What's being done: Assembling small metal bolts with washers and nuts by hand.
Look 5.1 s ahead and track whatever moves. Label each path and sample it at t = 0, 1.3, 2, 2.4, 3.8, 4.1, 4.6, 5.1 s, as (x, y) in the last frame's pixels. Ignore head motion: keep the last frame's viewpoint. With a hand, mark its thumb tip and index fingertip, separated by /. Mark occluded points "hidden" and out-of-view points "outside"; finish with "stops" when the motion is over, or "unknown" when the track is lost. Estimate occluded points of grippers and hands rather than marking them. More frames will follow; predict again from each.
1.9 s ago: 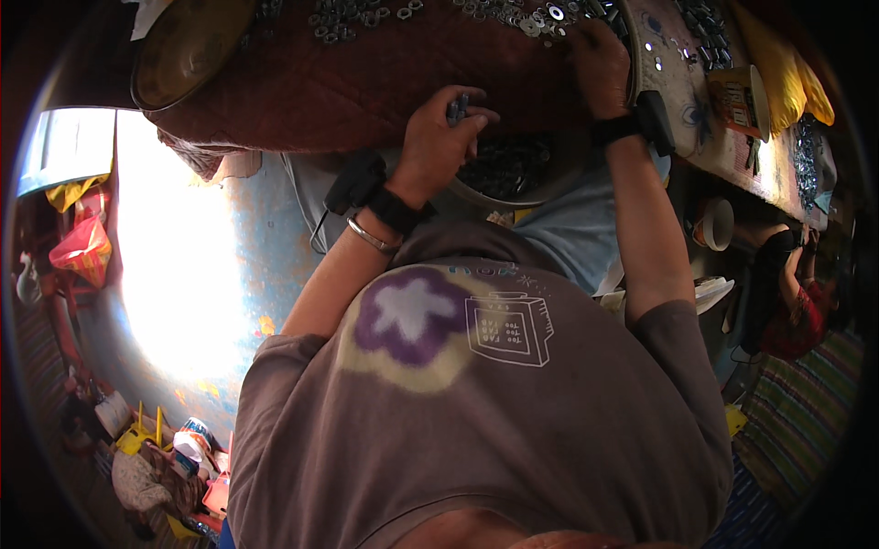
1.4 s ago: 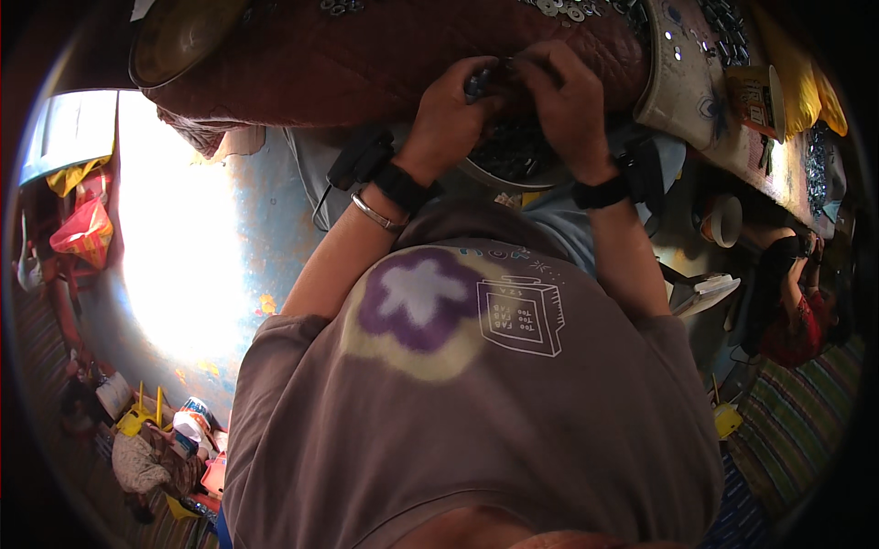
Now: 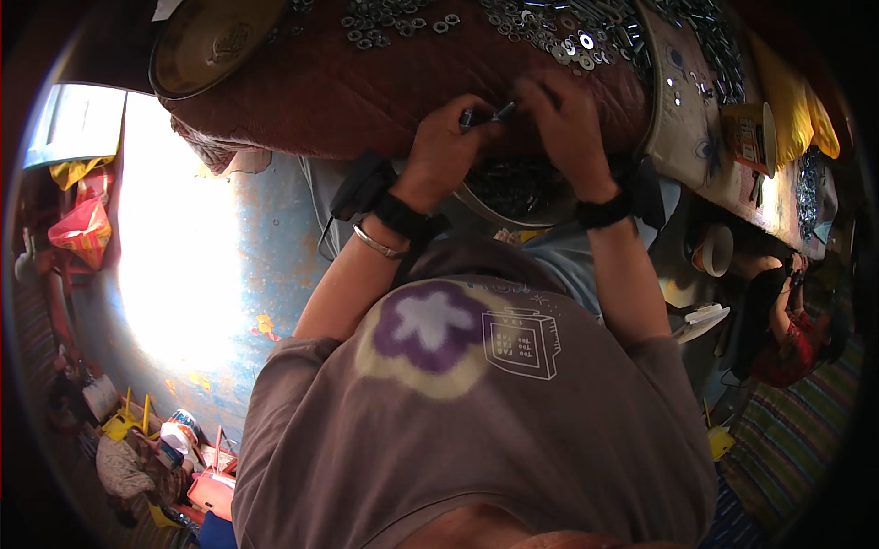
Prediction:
steel bolt with sleeve: (500, 113) (462, 80) (468, 84) (477, 110) (501, 116) (503, 157) hidden hidden
steel bolt with sleeve: (467, 119) (429, 92) (434, 96) (453, 115) (464, 122) (478, 132) (483, 121) (493, 118)
left hand: (497, 128)/(495, 119) (461, 99)/(456, 92) (464, 102)/(458, 93) (473, 122)/(471, 105) (494, 135)/(485, 124) (497, 140)/(485, 134) (491, 130)/(499, 131) (497, 134)/(496, 124)
right hand: (523, 90)/(522, 85) (479, 27)/(477, 18) (484, 77)/(481, 65) (498, 102)/(496, 97) (582, 127)/(566, 94) (570, 98)/(569, 83) (556, 57)/(567, 46) (563, 64)/(559, 64)

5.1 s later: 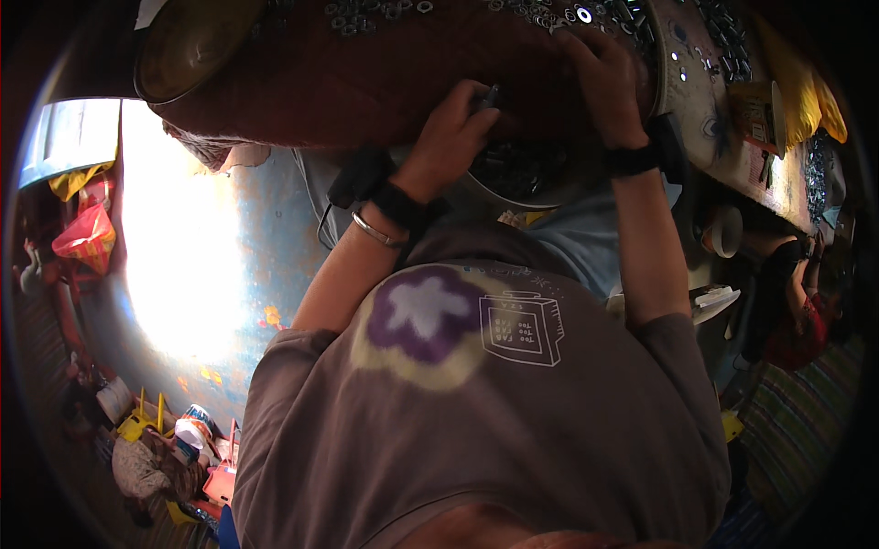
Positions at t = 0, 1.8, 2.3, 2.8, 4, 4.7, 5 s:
steel bolt with sleeve: (489, 97) (430, 57) (431, 56) (434, 57) (441, 58) stops
left hand: (493, 113)/(492, 104) (436, 73)/(433, 70) (435, 72)/(433, 65) (438, 74)/(434, 67) stops
right hand: (559, 39)/(555, 39) (458, 27)/(455, 7) (507, 18)/(502, 4) (491, 35)/(493, 23) (451, 42)/(446, 33) (440, 20)/(431, 7) (451, 23)/(449, 7)

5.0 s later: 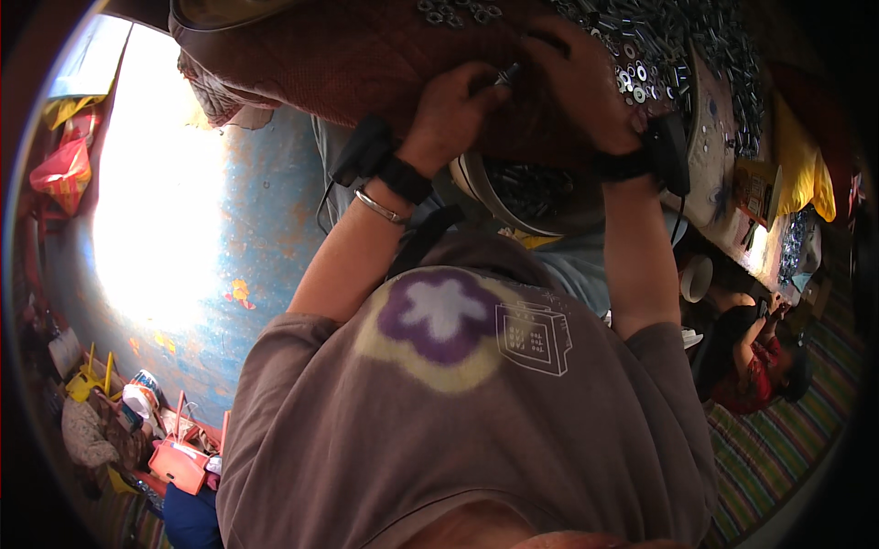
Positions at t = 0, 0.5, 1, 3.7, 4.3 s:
steel bolt with sleeve: (505, 75) (514, 98) (532, 124) hidden hidden
left hand: (504, 94)/(498, 81) (509, 114)/(507, 93) (518, 131)/(526, 115) unknown
right hand: (530, 45)/(529, 27) (543, 98)/(537, 77) (554, 117)/(552, 114) (637, 191)/(637, 178) (676, 87)/(676, 76)

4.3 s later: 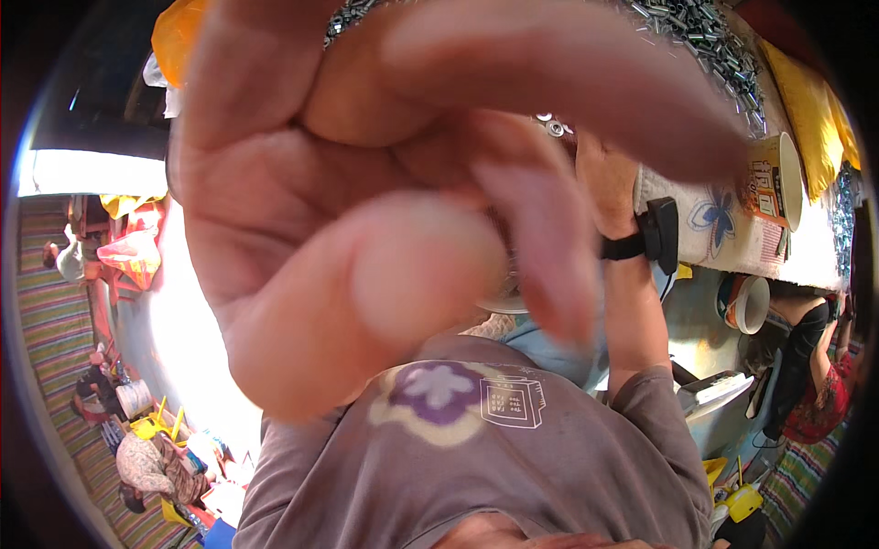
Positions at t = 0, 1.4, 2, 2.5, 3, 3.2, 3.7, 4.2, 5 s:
shiny metal sleeve: hidden hidden hidden (539, 53) (545, 55) (548, 54) (548, 53) (545, 53) (564, 53)
left hand: (534, 309)/outside (508, 69)/(509, 62) (512, 69)/(511, 61) (513, 80)/(509, 70) (497, 72)/(507, 68) (497, 78)/(504, 70) (500, 84)/(500, 79) (494, 77)/(502, 81) (510, 109)/(496, 97)
right hand: (580, 106)/(576, 93) (555, 75)/(558, 70) (555, 75)/(557, 66) (547, 68)/(543, 58) (550, 64)/(547, 61) (555, 61)/(549, 60) (557, 61)/(550, 60) (553, 63)/(546, 60) (565, 59)/(559, 52)

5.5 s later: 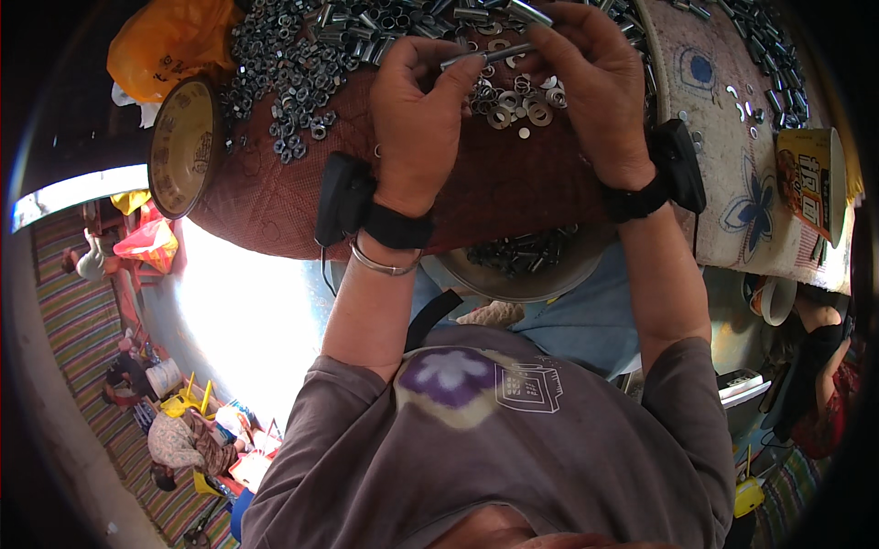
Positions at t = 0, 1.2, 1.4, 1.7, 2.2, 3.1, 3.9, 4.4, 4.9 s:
long steel anchor bolt: (486, 56) (439, 71) (440, 67) (424, 77) (407, 72) (406, 70) (406, 76) (408, 78) (417, 75)
shiny metal sleeve: (530, 14) (480, 50) (485, 40) (511, 29) (494, 41) (478, 56) (438, 72) (436, 70) (447, 70)
left hand: (480, 62)/(465, 52) (460, 61)/(470, 59) (434, 52)/(463, 48) (414, 58)/(441, 55) (417, 59)/(441, 57) (441, 69)/(449, 60) (446, 73)/(442, 63) (446, 76)/(444, 60) (455, 77)/(451, 60)
right hand: (537, 28)/(535, 19) (491, 70)/(501, 51) (498, 64)/(507, 44) (522, 45)/(526, 35) (505, 57)/(508, 45) (494, 74)/(493, 57) (528, 29)/(530, 12) (526, 19)/(530, 1) (505, 50)/(502, 33)

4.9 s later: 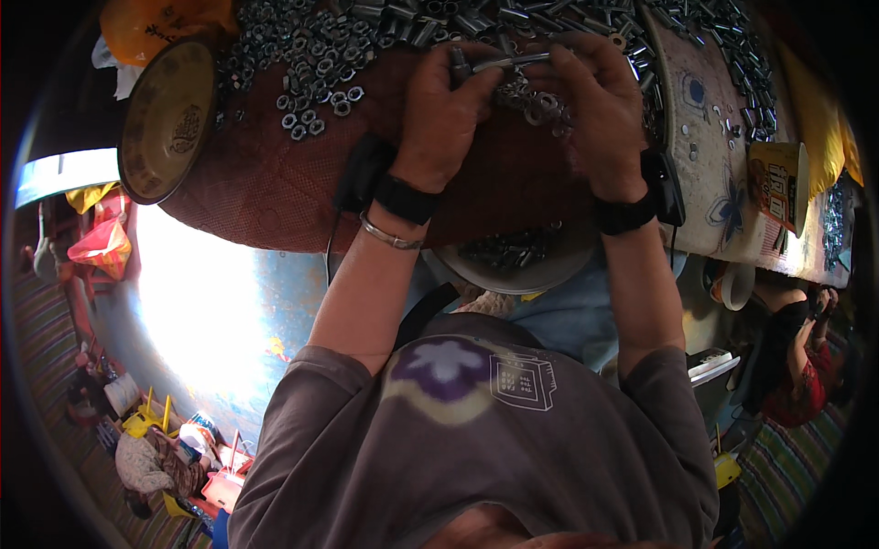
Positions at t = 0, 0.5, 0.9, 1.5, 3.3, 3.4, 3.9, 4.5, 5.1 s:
long steel anchor bolt: (459, 63) (452, 64) (441, 66) (431, 63) (451, 76) (451, 74) (458, 72) (440, 69) (409, 60)
shiny metal sleeve: (490, 63) (480, 65) (464, 62) (439, 54) (460, 62) (460, 60) (468, 60) (449, 55) (418, 50)
plain steel bolt: (532, 58) (511, 70) (497, 72) (471, 76) hidden hidden hidden hidden hidden
shiny metal sleeve: hidden hidden hidden hidden (501, 71) (501, 70) (507, 75) (465, 53) (431, 44)
plain steel bolt: hidden hidden hidden hidden (547, 74) (547, 72) (533, 85) (492, 70) hidden
left hand: (499, 71)/(494, 55) (498, 71)/(489, 59) (486, 67)/(481, 61) (465, 54)/(468, 56) (499, 77)/(502, 64) (498, 75)/(501, 62) (504, 76)/(503, 69) (477, 59)/(495, 63) (457, 47)/(460, 57)
right hand: (558, 56)/(553, 40) (523, 84)/(513, 87) (511, 78)/(511, 98) (524, 46)/(535, 47) (573, 91)/(575, 80) (575, 90)/(576, 80) (551, 91)/(551, 83) (498, 81)/(511, 68) (593, 43)/(597, 32)

